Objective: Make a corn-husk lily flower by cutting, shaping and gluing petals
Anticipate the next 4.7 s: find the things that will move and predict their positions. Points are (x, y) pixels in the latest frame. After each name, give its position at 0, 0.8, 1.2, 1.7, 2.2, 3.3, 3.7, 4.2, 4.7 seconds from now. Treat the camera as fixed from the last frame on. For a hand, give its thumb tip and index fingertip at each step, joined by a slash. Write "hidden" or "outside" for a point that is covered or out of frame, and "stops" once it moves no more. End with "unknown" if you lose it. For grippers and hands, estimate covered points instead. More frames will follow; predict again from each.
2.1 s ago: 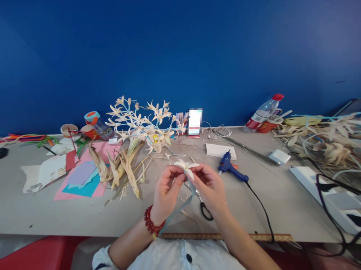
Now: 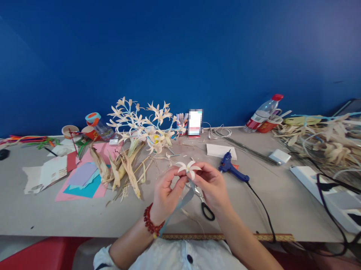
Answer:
white corn-husk lily on a wire stem: (187, 169) (190, 165) (189, 165) (188, 166) (185, 168) (182, 168) (182, 169) (181, 171) (179, 171)
left hand: (185, 178)/(189, 175) (185, 174)/(190, 171) (184, 175)/(189, 171) (184, 171)/(186, 168) (184, 171)/(184, 168) (181, 170)/(180, 172) (182, 173)/(180, 172) (180, 175)/(179, 171) (179, 175)/(176, 175)
right hand: (190, 174)/(191, 172) (190, 170)/(191, 171) (189, 169)/(189, 170) (188, 171)/(190, 174) (189, 172)/(189, 176) (185, 173)/(186, 177) (185, 174)/(186, 179) (184, 178)/(185, 182) (183, 177)/(185, 181)

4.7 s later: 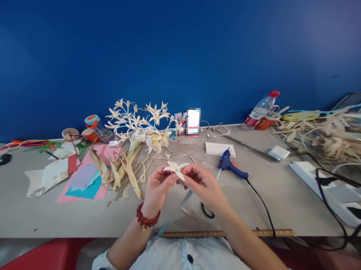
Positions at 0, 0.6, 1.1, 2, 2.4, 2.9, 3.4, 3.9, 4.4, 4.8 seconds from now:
light blue floral tape strip: (186, 198) (186, 199) (187, 200) (191, 206) (193, 204) (189, 204) (190, 206) (186, 204) stops
right hand: (180, 176)/(182, 179) (179, 176)/(182, 180) (180, 177)/(181, 180) (178, 181)/(183, 184) (180, 184)/(185, 188) (181, 180)/(186, 187) (179, 182)/(185, 188) (181, 179)/(184, 185) stops

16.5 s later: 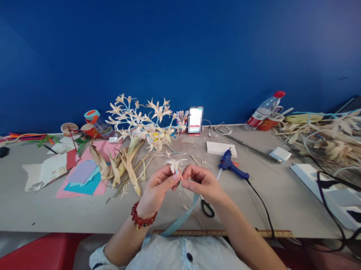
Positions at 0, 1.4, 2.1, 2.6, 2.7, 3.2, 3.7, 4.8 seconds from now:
white corn-husk lily on a wire stem: (175, 165) (177, 163) (178, 163) (175, 165) (175, 164) (173, 164) (171, 163) (167, 165)
left hand: (179, 174)/(179, 181) (181, 176)/(178, 177) (181, 176)/(180, 180) (181, 175)/(181, 181) (181, 174)/(181, 180) (179, 176)/(176, 180) (179, 174)/(175, 176) (177, 175)/(172, 177)

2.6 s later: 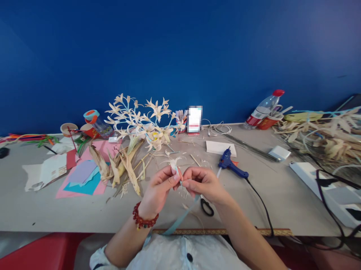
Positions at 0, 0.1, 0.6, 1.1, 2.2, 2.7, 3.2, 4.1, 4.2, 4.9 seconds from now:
white corn-husk lily on a wire stem: (174, 164) (174, 163) (172, 164) (170, 163) (166, 164) (167, 168) (170, 168) (179, 165) stops
light blue floral tape strip: (191, 208) (192, 207) (188, 202) (189, 204) (187, 209) (181, 205) (180, 205) (191, 205) (191, 206) (189, 203)
left hand: (180, 174)/(180, 180) (180, 173)/(180, 179) (178, 175)/(175, 179) (178, 173)/(174, 175) (176, 174)/(171, 176) (177, 176)/(176, 178) (179, 179)/(178, 184) (182, 177)/(180, 181) (182, 178)/(180, 183) (181, 177)/(178, 178)

